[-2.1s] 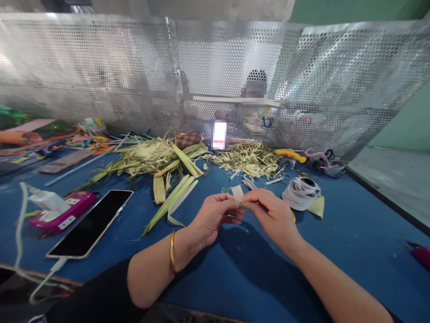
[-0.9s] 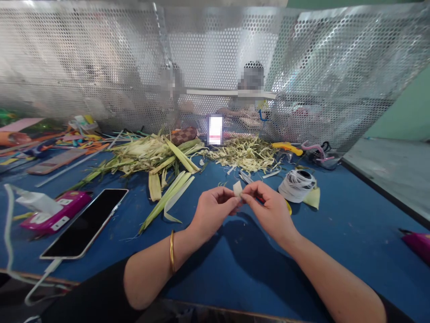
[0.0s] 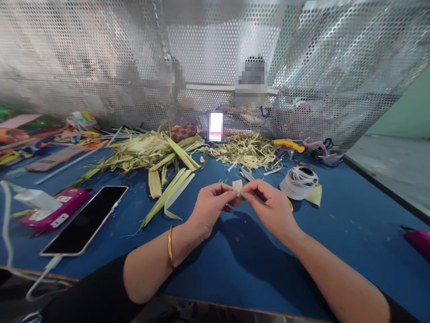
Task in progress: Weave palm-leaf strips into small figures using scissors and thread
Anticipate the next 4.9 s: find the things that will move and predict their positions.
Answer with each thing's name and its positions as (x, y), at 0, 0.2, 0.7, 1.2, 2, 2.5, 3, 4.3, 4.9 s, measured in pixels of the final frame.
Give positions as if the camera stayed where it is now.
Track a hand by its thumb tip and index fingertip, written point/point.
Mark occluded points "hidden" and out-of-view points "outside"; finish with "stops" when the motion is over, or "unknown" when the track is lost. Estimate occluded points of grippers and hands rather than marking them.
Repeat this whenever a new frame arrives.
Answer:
right hand: (244, 193)/(242, 197) (245, 192)/(245, 195) (243, 194)/(240, 198) (244, 193)/(243, 195) (243, 193)/(244, 196) (244, 192)/(244, 186) (243, 192)/(242, 196) (244, 195)/(244, 194) (253, 190)/(252, 186)

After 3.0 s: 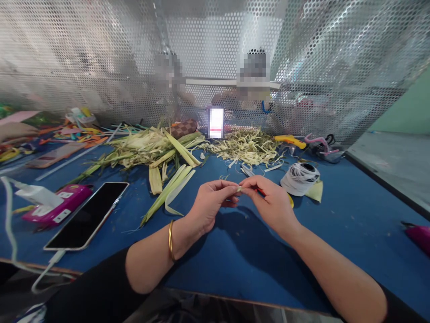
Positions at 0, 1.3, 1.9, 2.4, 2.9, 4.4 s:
small pale leaf strip: (239, 189) (242, 190) (240, 189) (238, 174) (235, 150) (235, 150)
red and yellow handled scissors: (257, 186) (257, 186) (257, 186) (263, 190) (267, 173) (263, 180)
left hand: (242, 188)/(240, 190) (245, 194)/(245, 196) (242, 188)/(240, 192) (241, 174)/(239, 179) (237, 144)/(236, 149) (239, 151)/(239, 154)
right hand: (244, 188)/(242, 192) (245, 191)/(244, 190) (253, 186)/(252, 182) (271, 200)/(266, 187) (260, 178)/(262, 164) (252, 185)/(250, 180)

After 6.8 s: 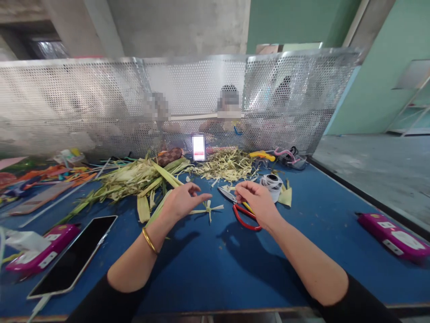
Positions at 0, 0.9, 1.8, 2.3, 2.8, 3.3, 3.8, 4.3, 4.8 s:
cross-shaped woven leaf figure: (208, 210) (221, 207) (224, 206) (223, 206) (223, 207) (220, 206) (226, 215) (224, 213) (223, 206)
left hand: (212, 195)/(202, 194) (222, 207)/(219, 212) (225, 210)/(227, 209) (225, 206)/(227, 205) (225, 207)/(227, 206) (221, 206)/(221, 207) (225, 216)/(228, 217) (221, 206)/(223, 212) (225, 205)/(221, 205)
right hand: (234, 187)/(235, 192) (223, 200)/(225, 203) (225, 202)/(226, 207) (225, 202)/(226, 207) (224, 204)/(226, 209) (225, 209)/(220, 215) (224, 209)/(225, 213) (226, 204)/(227, 196) (225, 201)/(228, 197)

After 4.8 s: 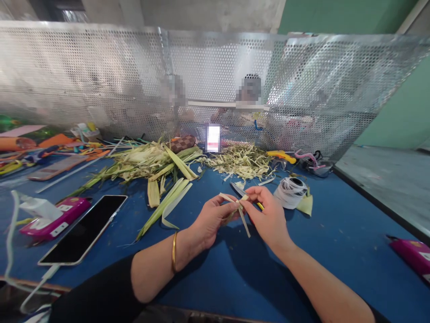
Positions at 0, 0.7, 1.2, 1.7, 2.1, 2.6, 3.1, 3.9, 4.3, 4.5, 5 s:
red and yellow handled scissors: (251, 203) (251, 203) (251, 203) (251, 203) (251, 203) (251, 203) (251, 203) (251, 203) (251, 203) (251, 203) (250, 222)
cross-shaped woven leaf figure: (239, 205) (237, 207) (235, 206) (236, 208) (232, 211) (235, 209) (232, 207) (235, 210) (236, 208) (229, 202) (227, 198)
left hand: (244, 204)/(237, 203) (243, 206)/(240, 207) (242, 207)/(239, 205) (244, 206)/(237, 206) (237, 206)/(235, 210) (243, 209)/(238, 207) (239, 206)/(237, 209) (240, 209)/(240, 212) (240, 208)/(241, 213) (235, 201)/(233, 204) (231, 197)/(230, 201)
right hand: (243, 200)/(246, 195) (242, 201)/(246, 195) (242, 201)/(244, 194) (243, 202)/(245, 195) (244, 205)/(236, 208) (243, 204)/(244, 211) (243, 205)/(237, 204) (241, 207)/(243, 214) (241, 203)/(246, 214) (254, 203)/(255, 207) (274, 234)/(267, 232)

